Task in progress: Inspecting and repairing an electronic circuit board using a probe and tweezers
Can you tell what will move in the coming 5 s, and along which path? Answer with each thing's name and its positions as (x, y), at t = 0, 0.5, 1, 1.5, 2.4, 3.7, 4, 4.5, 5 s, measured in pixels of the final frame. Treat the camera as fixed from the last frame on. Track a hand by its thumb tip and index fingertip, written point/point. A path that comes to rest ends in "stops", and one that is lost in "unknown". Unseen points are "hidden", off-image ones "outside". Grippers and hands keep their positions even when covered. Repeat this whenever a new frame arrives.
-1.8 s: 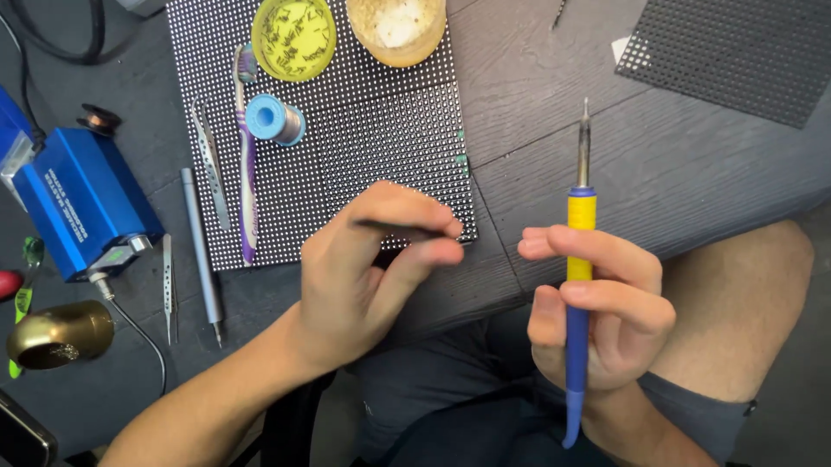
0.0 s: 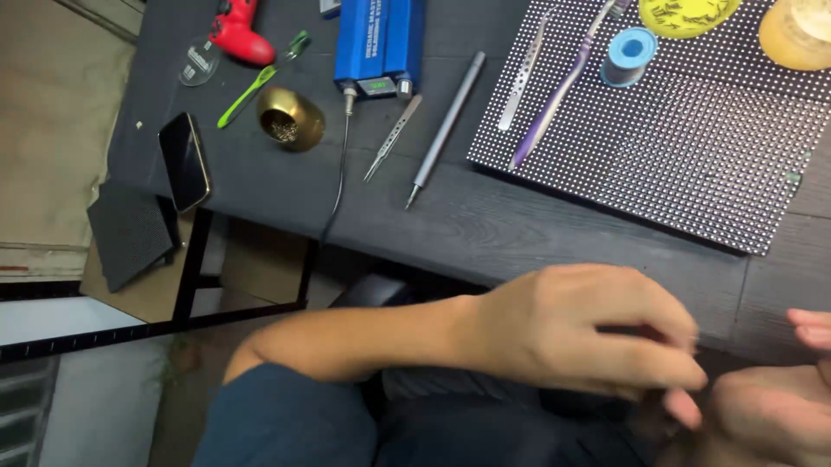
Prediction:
yellow and blue soldering iron: hidden outside outside outside outside outside (827, 314) (823, 318) (821, 319)
black tweezers: hidden outside outside (809, 181) (798, 186) (799, 194) (802, 193) (796, 200) (794, 204)
left hand: (676, 386)/(700, 377) outside outside (825, 200)/outside (813, 201)/outside (818, 197)/(820, 191) (825, 198)/(820, 191) (810, 203)/(822, 193) (808, 207)/(823, 197)

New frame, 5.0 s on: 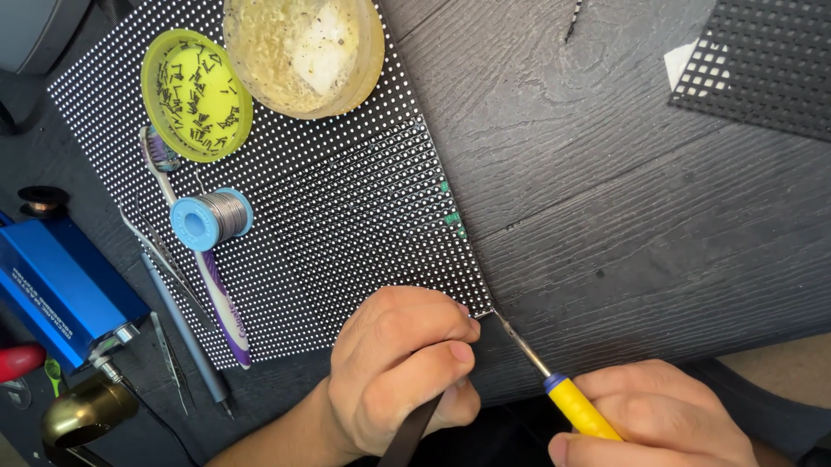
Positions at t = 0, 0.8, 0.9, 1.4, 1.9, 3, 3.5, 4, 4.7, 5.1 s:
left hand: (461, 356)/(457, 355) (468, 381)/(458, 358) (470, 382)/(459, 358) (473, 385)/(463, 360) stops
right hand: (587, 466)/(555, 447) (571, 460)/(549, 449) (568, 457)/(548, 450) (563, 454)/(549, 453) (567, 462)/(550, 455) stops

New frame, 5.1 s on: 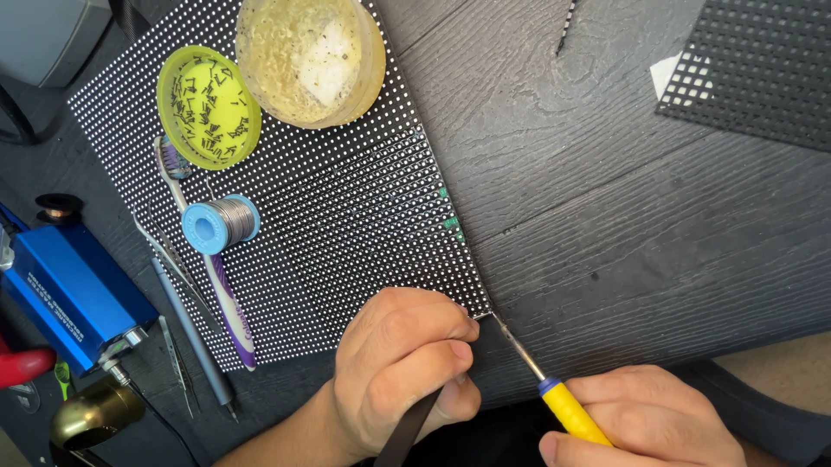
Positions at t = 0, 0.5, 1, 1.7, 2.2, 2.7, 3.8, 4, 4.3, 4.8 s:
black tweezers: (417, 413) (419, 413) (418, 413) (415, 411) (415, 411) (416, 413) (419, 413) (419, 413) (416, 414) (400, 410)
right hand: (563, 454)/(544, 446) (567, 461)/(547, 448) (565, 460)/(548, 449) (565, 459)/(544, 446) (564, 458)/(542, 445) (565, 458)/(543, 445) (570, 462)/(546, 446) (570, 459)/(546, 444) (581, 457)/(554, 444) (586, 458)/(555, 442)

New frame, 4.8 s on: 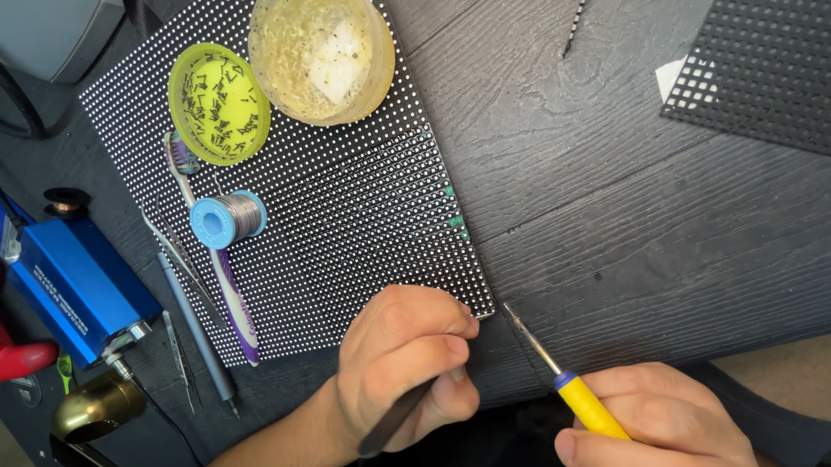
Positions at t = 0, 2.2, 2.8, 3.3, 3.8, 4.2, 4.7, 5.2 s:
yellow and blue soldering iron: (599, 415) outside outside outside (452, 455) (493, 443) (485, 439) (486, 431)
black tweezers: (408, 403) outside hidden (477, 396) (550, 373) (522, 369) (516, 371) (523, 367)
left hand: (457, 369)/(453, 349) outside outside outside (446, 466)/(469, 459) (479, 451)/(500, 446) (479, 448)/(496, 444) (475, 440)/(495, 435)
right hand: (590, 456)/(559, 440) outside/(428, 390) outside (435, 402)/(408, 358) (493, 368)/(474, 349) (480, 367)/(467, 346) (478, 367)/(461, 348) (480, 360)/(466, 342)

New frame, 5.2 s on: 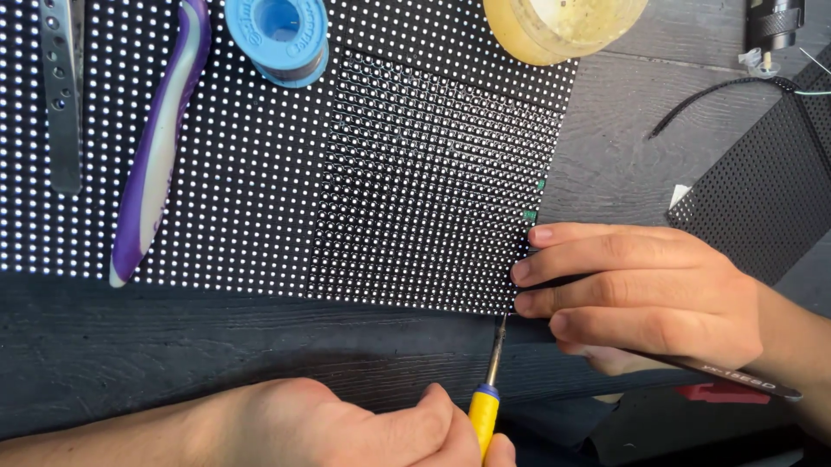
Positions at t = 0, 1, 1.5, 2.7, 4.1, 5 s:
yellow and blue soldering iron: (480, 431) (481, 428) (479, 430) (479, 433) outside outside
black tweezers: (669, 359) (664, 358) (664, 360) (664, 363) (756, 359) hidden
left hand: (454, 441)/(500, 434) (448, 422)/(498, 429) (450, 435)/(496, 432) (456, 439)/(498, 434) outside unknown
right hand: (573, 349)/(557, 328) (565, 346)/(551, 322) (563, 346)/(552, 325) (568, 349)/(551, 327) (637, 379)/(625, 337) outside

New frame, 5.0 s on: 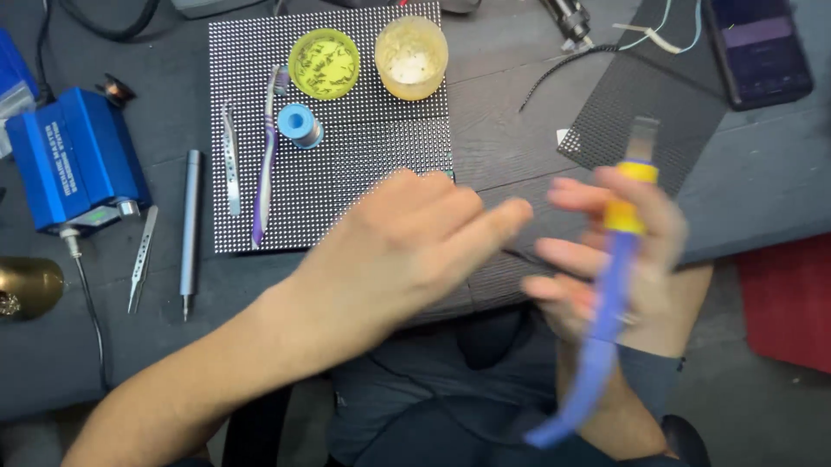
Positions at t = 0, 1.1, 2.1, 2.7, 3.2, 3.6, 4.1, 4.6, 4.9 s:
yellow and blue soldering iron: (627, 214) (516, 247) (507, 285) (502, 311) (499, 313) (498, 308) (517, 279) (526, 253) (532, 253)
black tweezers: (517, 254) (409, 172) (432, 193) (436, 198) (435, 198) (434, 198) (429, 201) (405, 127) (379, 143)
left hand: (480, 229)/(507, 213) (444, 182)/(443, 162) (467, 204)/(454, 182) (468, 203)/(455, 187) (467, 203)/(456, 187) (466, 203)/(455, 187) (463, 208)/(451, 188) (418, 154)/(413, 104) (390, 169)/(361, 155)
right hand: (549, 293)/(550, 252) (517, 262)/(507, 271) (508, 296)/(491, 306) (501, 331)/(483, 329) (492, 336)/(480, 329) (490, 330)/(479, 323) (517, 297)/(503, 299) (546, 278)/(550, 292) (603, 307)/(555, 290)

